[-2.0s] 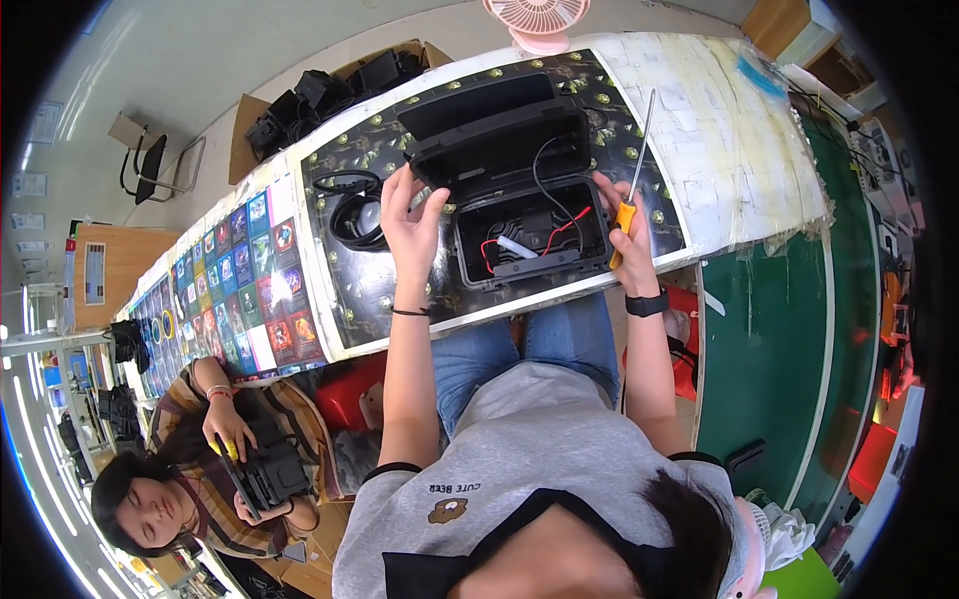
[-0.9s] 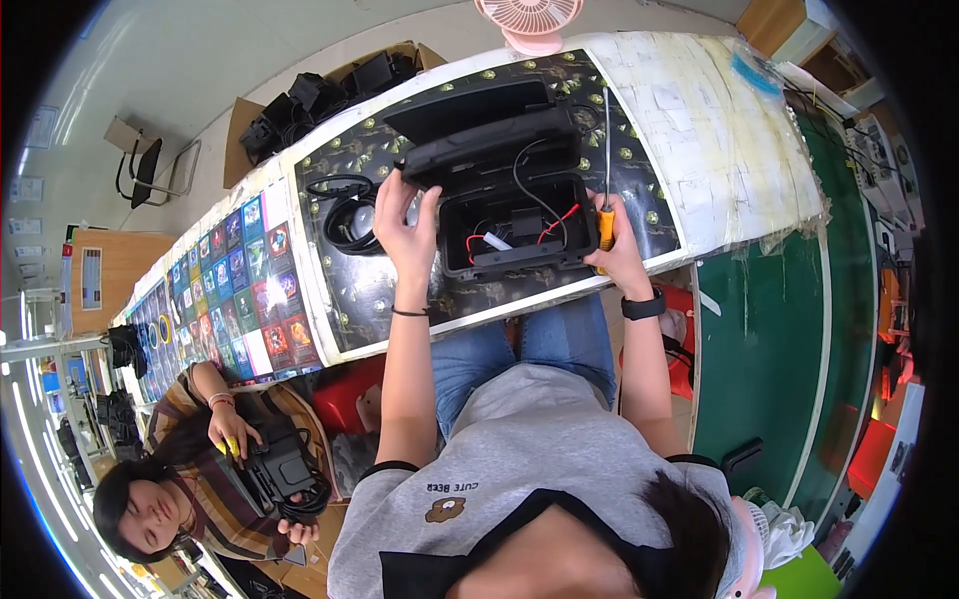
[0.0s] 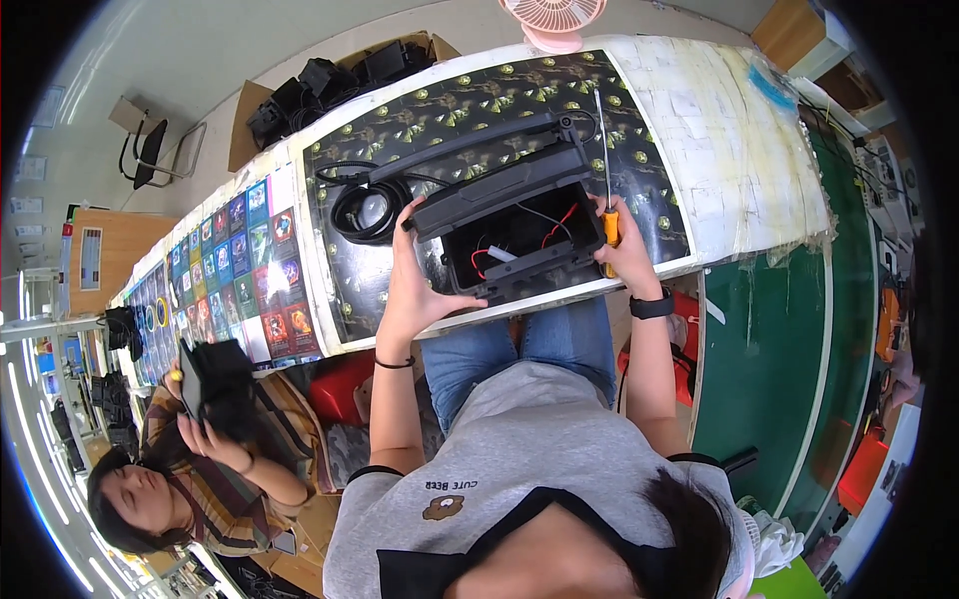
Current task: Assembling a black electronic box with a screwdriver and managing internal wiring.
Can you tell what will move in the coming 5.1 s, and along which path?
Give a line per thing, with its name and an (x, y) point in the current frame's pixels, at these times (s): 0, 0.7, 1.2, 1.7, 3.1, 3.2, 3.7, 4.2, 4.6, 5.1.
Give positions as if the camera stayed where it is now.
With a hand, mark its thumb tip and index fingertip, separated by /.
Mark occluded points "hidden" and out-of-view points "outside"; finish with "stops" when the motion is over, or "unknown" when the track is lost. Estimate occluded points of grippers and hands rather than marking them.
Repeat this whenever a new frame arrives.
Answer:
orange-handled screwdriver: (608, 195) (602, 189) (603, 191) (603, 190) (617, 199) (605, 195) (606, 190) (613, 172) (606, 161) (600, 151)
black hinged electronic box: (509, 213) (516, 199) (519, 196) (518, 197) (509, 195) (508, 194) (512, 193) (512, 189) stops
left hand: (489, 302)/(408, 198) (469, 238)/(433, 202) (489, 255)/(458, 225) (488, 254)/(467, 236) (482, 249)/(456, 235) (481, 249)/(456, 234) (484, 252)/(459, 237) (475, 224)/(463, 221) (492, 181)/(497, 171) (540, 198)/(535, 141)
right hand: (581, 253)/(598, 215) (572, 225)/(590, 207) (576, 215)/(590, 204) (576, 214)/(590, 205) (583, 223)/(588, 198) (580, 227)/(584, 196) (573, 230)/(575, 203) (568, 194)/(584, 199) (565, 185)/(582, 193) (568, 175)/(576, 175)

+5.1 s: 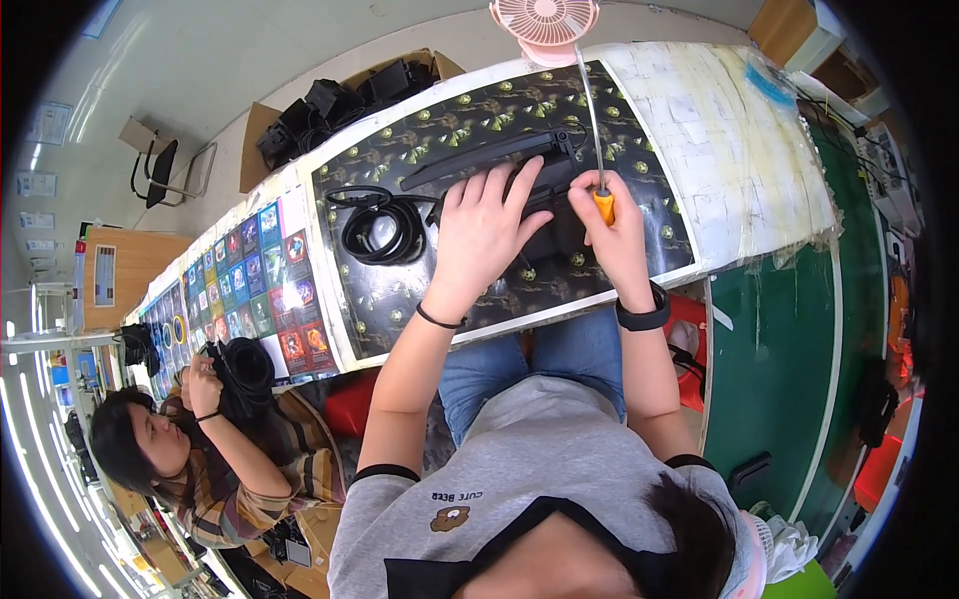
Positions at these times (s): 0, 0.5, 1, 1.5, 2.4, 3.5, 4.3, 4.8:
orange-handled screwdriver: (599, 165) (514, 72) (528, 85) (529, 81) (601, 169) (595, 187) (559, 242) (545, 252)
black hinged electronic box: (517, 202) (519, 198) (504, 185) (498, 180) (506, 177) (507, 170) (498, 165) (499, 164)
left hand: (543, 214)/(536, 159) (540, 206)/(530, 153) (517, 173)/(518, 140) (526, 188)/(523, 134) (494, 178)/(508, 115) (507, 160)/(506, 121) (453, 118)/(481, 117) (458, 118)/(482, 114)
right hand: (569, 191)/(577, 190) (534, 112)/(539, 97) (540, 115)/(544, 104) (538, 106)/(549, 108) (594, 194)/(604, 175) (588, 223)/(600, 191) (584, 292)/(571, 258) (559, 303)/(542, 267)

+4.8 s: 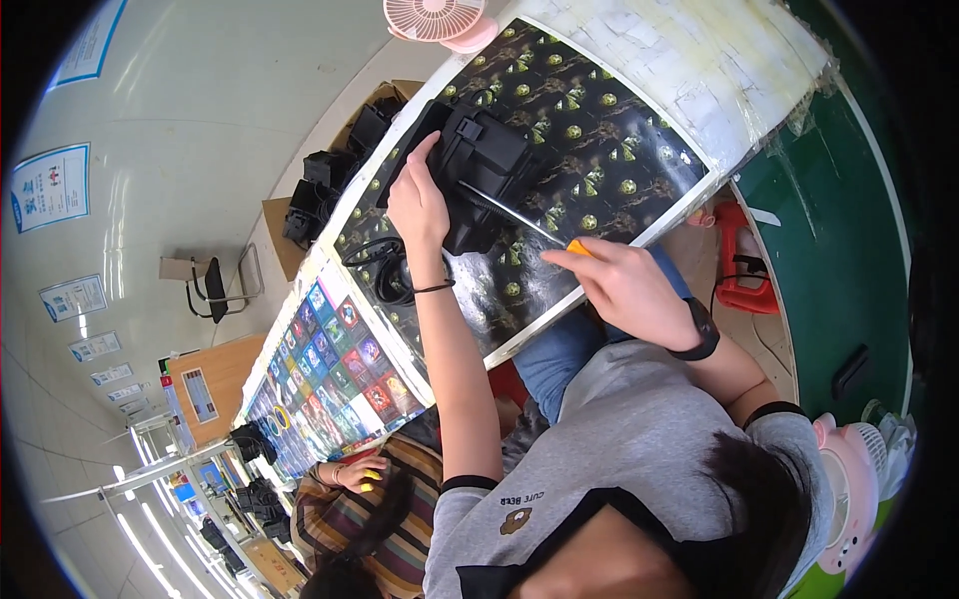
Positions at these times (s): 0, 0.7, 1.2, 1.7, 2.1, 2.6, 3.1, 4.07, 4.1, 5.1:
orange-handled screwdriver: (548, 235) (542, 241) (537, 253) (533, 252) (532, 256) (625, 167) (588, 133) (609, 125) (610, 123) (690, 77)
black hinged electronic box: (472, 171) (471, 169) (471, 168) (470, 167) (466, 170) (481, 190) (461, 198) (467, 198) (465, 195) (414, 260)
left hand: (410, 152)/(435, 133) (408, 153)/(436, 135) (408, 153)/(436, 136) (411, 155)/(434, 137) (412, 156)/(429, 137) (427, 189)/(444, 163) (410, 218)/(416, 191) (536, 129)/(534, 125) (526, 126)/(525, 125) (488, 200)/(485, 188)
right hand: (584, 278)/(550, 251) (570, 282)/(538, 271) (575, 298)/(540, 277) (574, 297)/(536, 272) (559, 280)/(523, 265) (608, 220)/(597, 216) (579, 184)/(574, 175) (604, 162)/(590, 151) (598, 163)/(585, 151) (686, 96)/(704, 63)

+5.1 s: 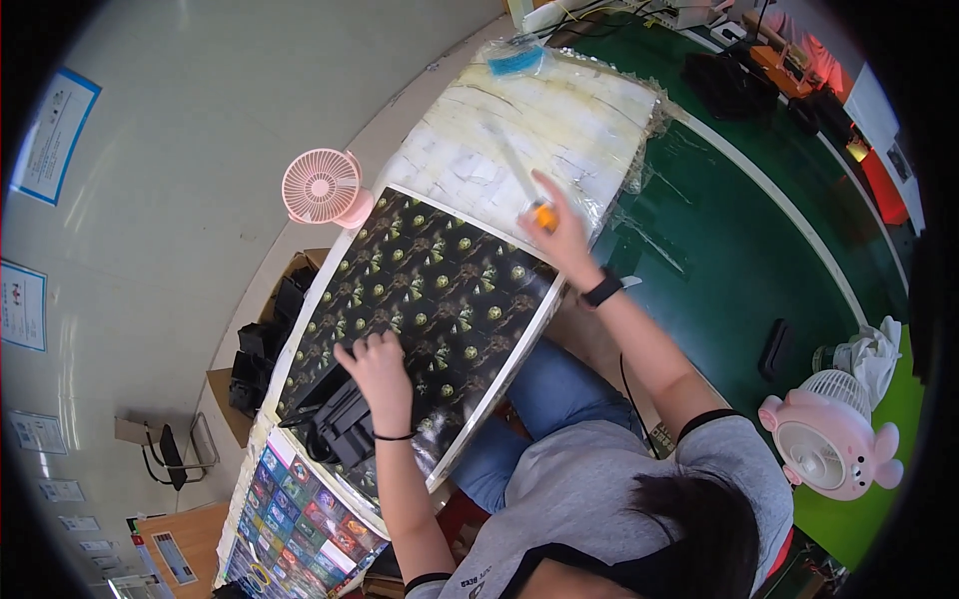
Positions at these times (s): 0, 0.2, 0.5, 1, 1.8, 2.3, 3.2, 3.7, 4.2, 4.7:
orange-handled screwdriver: (530, 195) (636, 125) (710, 120) (695, 95) (738, 80) (680, 69) (527, 165) (461, 237) (379, 376) (504, 257)
black hinged electronic box: (345, 412) (325, 432) (314, 444) (319, 441) (319, 441) (319, 441) (309, 464) (288, 511) (290, 528) (290, 528)
black hinged electronic box: (730, 85) (730, 85) (730, 85) (730, 85) (724, 82) (701, 104) (583, 190) (514, 230) (404, 354) (429, 322)
coiled black cable: (329, 428) (329, 428) (329, 428) (329, 428) (329, 428) (329, 428) (288, 498) (273, 525) stops
coiled black cable: hidden hidden hidden hidden hidden hidden (615, 186) (546, 224) (391, 342) (420, 329)
left hand: (393, 351)/(388, 342) (357, 378)/(351, 368) (359, 375)/(351, 363) (529, 346)/(511, 318) unknown
right hand: (530, 214)/(540, 177) (629, 142)/(629, 134) (696, 132)/(704, 135) (701, 110)/(703, 98) (736, 108)/(741, 101) (675, 97)/(684, 92) (526, 200)/(526, 194) (472, 270)/(470, 243) (395, 408)/(369, 379) (484, 284)/(475, 269)

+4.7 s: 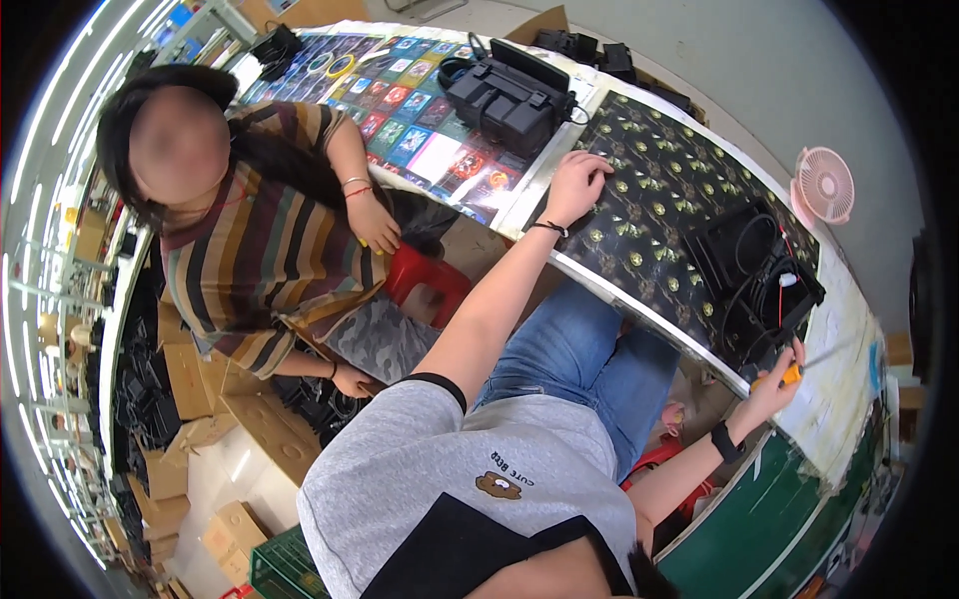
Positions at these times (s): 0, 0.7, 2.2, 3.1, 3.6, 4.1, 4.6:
orange-handled screwdriver: (806, 365) (710, 309) (779, 313) stops
black hinged electronic box: (754, 288) (721, 238) (702, 259) (699, 256) (699, 258) stops
coiled black cable: (746, 277) (699, 228) (710, 259) (591, 147) stops
left hand: (600, 171)/(606, 171) (590, 167)/(599, 164) (710, 251)/(717, 213) (640, 271)/(648, 241) (681, 291)/(699, 263) (678, 287)/(687, 240) (673, 284)/(681, 255)
right hand: (788, 346)/(795, 336) (685, 322)/(691, 303) (746, 307)/(750, 294) stops

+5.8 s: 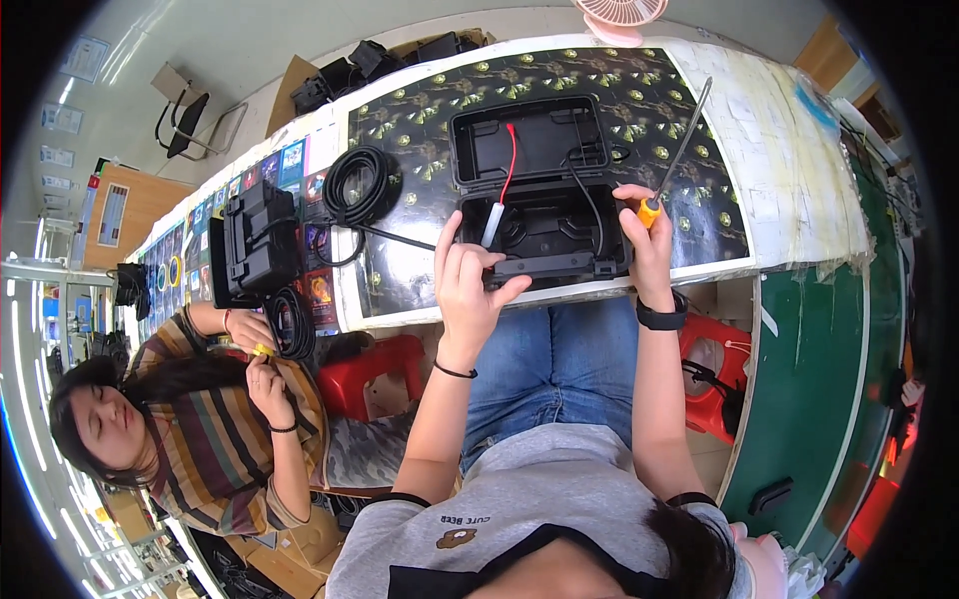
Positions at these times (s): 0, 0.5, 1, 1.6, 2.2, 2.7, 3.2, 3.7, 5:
orange-handled screwdriver: (665, 180) (658, 187) (663, 187) (666, 192) (666, 196) (668, 193) (669, 192) (669, 191) (669, 201)
black hinged electronic box: (536, 198) (531, 215) (539, 206) (539, 206) (537, 210) (538, 210) (541, 206) (540, 207) (535, 220)
left hand: (533, 273)/(495, 257) (541, 322)/(501, 299) (529, 292)/(507, 279) (586, 288)/(587, 260) (507, 257)/(527, 233) (507, 260)/(518, 241) (577, 311)/(572, 276) (514, 272)/(515, 243) (454, 227)/(416, 178)
right hand: (622, 210)/(618, 191) (620, 239)/(617, 194) (621, 231)/(621, 204) (620, 237)/(624, 210) (624, 244)/(625, 212) (625, 241)/(625, 211) (625, 238)/(629, 208) (624, 236)/(628, 207) (627, 252)/(627, 218)

